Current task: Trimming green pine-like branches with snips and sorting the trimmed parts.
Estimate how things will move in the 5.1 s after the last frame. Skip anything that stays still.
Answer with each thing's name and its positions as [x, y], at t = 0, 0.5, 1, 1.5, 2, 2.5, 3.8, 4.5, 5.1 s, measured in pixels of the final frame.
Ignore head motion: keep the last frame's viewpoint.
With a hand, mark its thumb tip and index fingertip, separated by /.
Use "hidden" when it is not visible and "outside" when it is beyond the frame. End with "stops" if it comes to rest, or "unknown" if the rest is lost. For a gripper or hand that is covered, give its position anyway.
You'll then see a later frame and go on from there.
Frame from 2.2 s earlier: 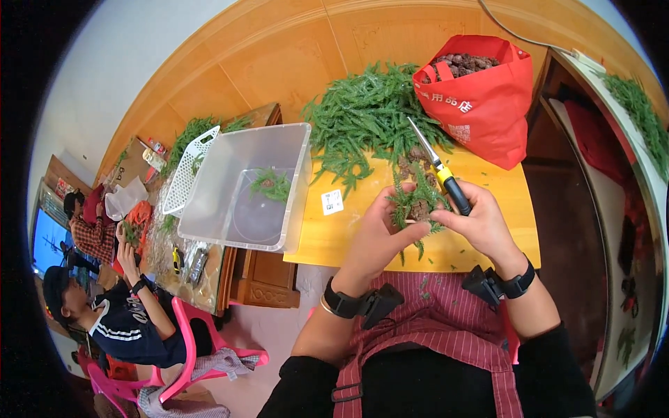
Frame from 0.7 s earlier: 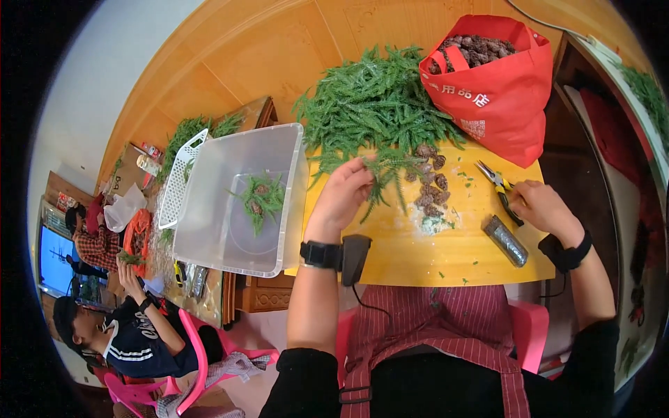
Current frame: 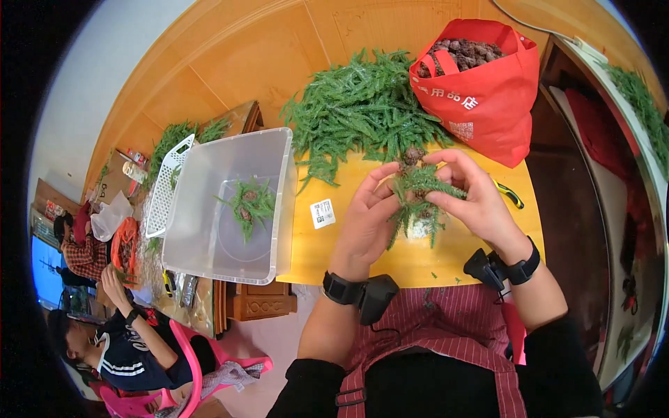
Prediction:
branching green pine sprig: [417, 191] [431, 201] [423, 199] [417, 200] [412, 199] [424, 201] [422, 203] [428, 208] [431, 208]
left hand: [403, 197]/[399, 163] [420, 209]/[417, 178] [421, 214]/[415, 171] [412, 203]/[409, 192] [399, 200]/[392, 171] [434, 234]/[410, 166] [422, 225]/[409, 171] [432, 233]/[414, 172] [445, 248]/[413, 174]
right hand: [434, 198]/[428, 163] [438, 201]/[433, 166] [434, 199]/[431, 174] [429, 208]/[427, 176] [423, 206]/[424, 177] [434, 201]/[430, 177] [440, 209]/[434, 180] [447, 204]/[439, 188] [448, 205]/[441, 191]

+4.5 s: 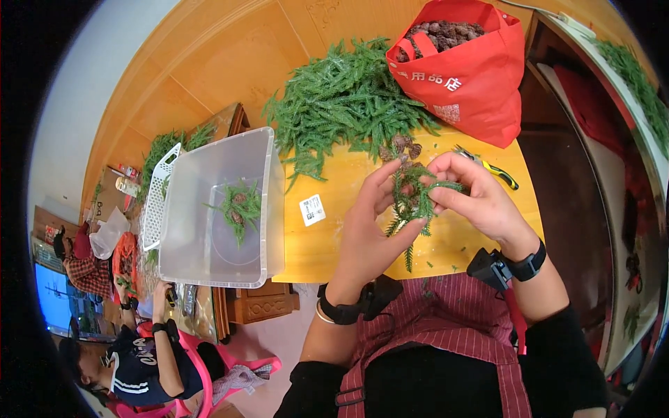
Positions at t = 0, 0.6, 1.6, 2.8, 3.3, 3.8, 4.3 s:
yellow and black needle-nose pliers: [487, 167] [487, 167] [479, 163] [470, 212] [456, 219] [457, 228] [454, 229]
branching green pine sprig: [415, 198] [418, 197] [421, 194] [421, 202] [424, 206] [424, 212] [425, 220]
left hand: [422, 223]/[397, 161] [436, 238]/[397, 164] [416, 221]/[425, 206] [411, 224]/[414, 212] [413, 228]/[414, 222] [414, 236]/[417, 232] [415, 236]/[423, 223]
right hand: [434, 193]/[425, 176] [435, 193]/[427, 179] [468, 173]/[468, 165] [474, 251]/[484, 238] [468, 245]/[475, 231] [477, 253]/[478, 232] [475, 248]/[484, 233]

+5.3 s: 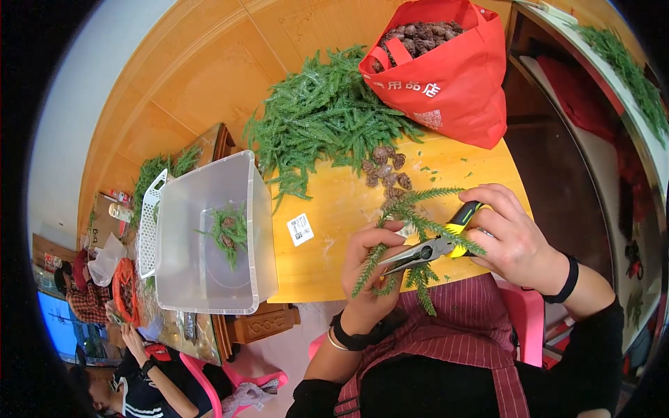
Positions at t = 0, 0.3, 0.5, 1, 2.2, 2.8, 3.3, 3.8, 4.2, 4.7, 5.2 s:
yellow and black needle-nose pliers: [444, 242] [447, 241] [446, 241] [426, 251] [468, 188] [465, 179] stops
branching green pine sprig: [410, 235] [411, 235] [411, 234] [394, 247] [351, 226] [332, 228] stops
left hand: [407, 259]/[410, 246] [409, 258]/[410, 247] [406, 258]/[410, 245] [388, 265]/[388, 252] [350, 250]/[347, 230] [370, 242]/[361, 222] [400, 220]/[394, 196] [400, 220]/[395, 201] [398, 222]/[395, 206] [393, 220]/[389, 209] [400, 225]/[396, 201]
right hand: [472, 253]/[475, 236] [476, 250]/[477, 234] [474, 252]/[474, 234] [447, 266]/[450, 259] [484, 206]/[493, 197] [460, 211]/[462, 206] [460, 212]/[461, 206] [459, 213]/[461, 206] [451, 205]/[453, 199] [451, 204]/[454, 197] [457, 212]/[457, 204]

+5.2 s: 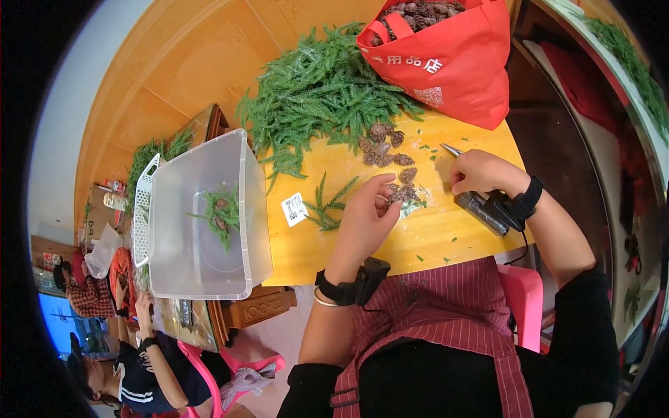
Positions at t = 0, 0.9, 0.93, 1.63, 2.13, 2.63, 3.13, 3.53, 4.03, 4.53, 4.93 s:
small brown pine cone: [387, 196] [401, 189] [402, 188] [418, 193] [420, 193] [418, 196] [420, 199] [418, 202] [416, 201] [418, 205] [431, 227]
short thin brown wire: [440, 158] [451, 132] [454, 130] [429, 189] [434, 187] [432, 188] [428, 188] [428, 192] [426, 192] [406, 191] [429, 218]
left hand: [398, 205]/[394, 180] [404, 201]/[400, 176] [404, 202]/[398, 175] [429, 214]/[406, 181] [413, 200]/[409, 180] [397, 200]/[408, 182] [407, 205]/[412, 188] [415, 211]/[413, 191] [400, 201]/[414, 181] [407, 199]/[428, 187] [427, 222]/[446, 222]
right hand: [456, 193]/[457, 185] [466, 114]/[461, 113] [474, 113]/[468, 110] [456, 172]/[454, 158] [447, 181]/[452, 173] [439, 185]/[439, 179] [435, 191]/[433, 183] [435, 193]/[435, 189] [434, 197]/[438, 192] [436, 204]/[441, 193] [440, 254]/[419, 198]

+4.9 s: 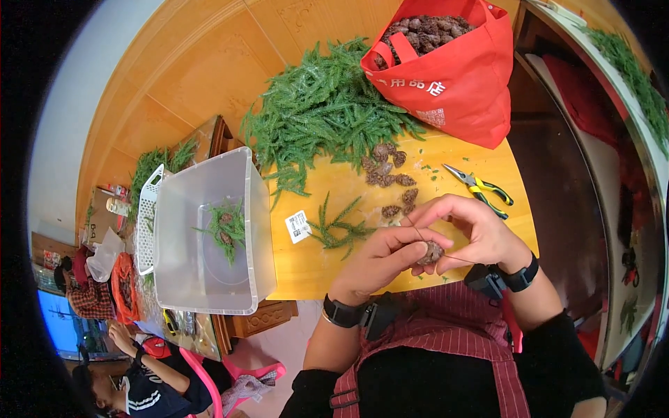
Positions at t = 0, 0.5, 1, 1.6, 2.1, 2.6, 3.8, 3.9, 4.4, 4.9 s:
small brown pine cone: [430, 252] [429, 257] [429, 257] [431, 253] [427, 239] [428, 233] [437, 240] [437, 242] [430, 229] [418, 229]
short thin brown wire: [429, 243] [428, 241] [436, 242] [434, 237] [438, 226] [438, 225] [444, 226] [444, 226] [430, 216] [422, 216]
left hand: [426, 248]/[444, 246] [427, 250]/[446, 248] [427, 251]/[442, 248] [425, 250]/[438, 244] [419, 239]/[430, 223] [426, 238]/[430, 216] [431, 248]/[432, 234] [430, 248]/[432, 234] [426, 236]/[424, 222] [410, 231]/[421, 209]
right hand: [438, 278]/[420, 225] [442, 274]/[429, 205] [439, 268]/[429, 205] [442, 255]/[436, 210] [435, 239]/[456, 195] [438, 231]/[444, 193] [449, 230]/[451, 202] [449, 231]/[452, 203] [460, 212]/[462, 173] [493, 199]/[496, 192]

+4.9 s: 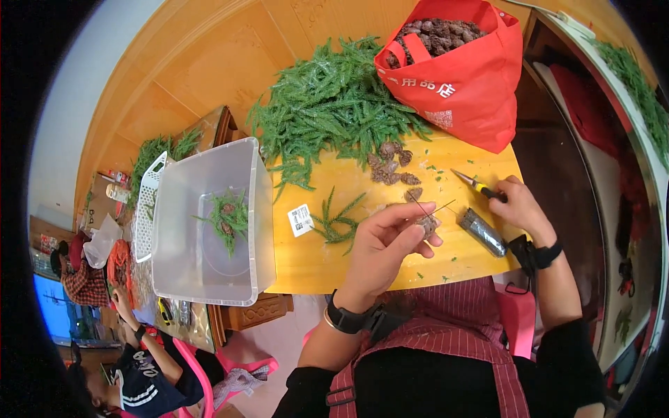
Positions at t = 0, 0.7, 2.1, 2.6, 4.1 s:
yellow and black needle-nose pliers: [482, 188] [489, 226] [482, 229] [481, 227] [480, 224]
small brown pine cone: [425, 226] [416, 226] [420, 227] [415, 209] [414, 213]
short thin brown wire: [430, 213] [421, 213] [427, 206] [427, 197] [431, 195]
left hand: [418, 228]/[429, 207] [408, 226]/[420, 207] [406, 223]/[414, 211] [414, 219]/[411, 204] [420, 221]/[410, 199]
right hand: [497, 203]/[500, 196] [506, 255]/[511, 238] [494, 250]/[514, 247] [493, 249]/[510, 246] [485, 253]/[500, 243]

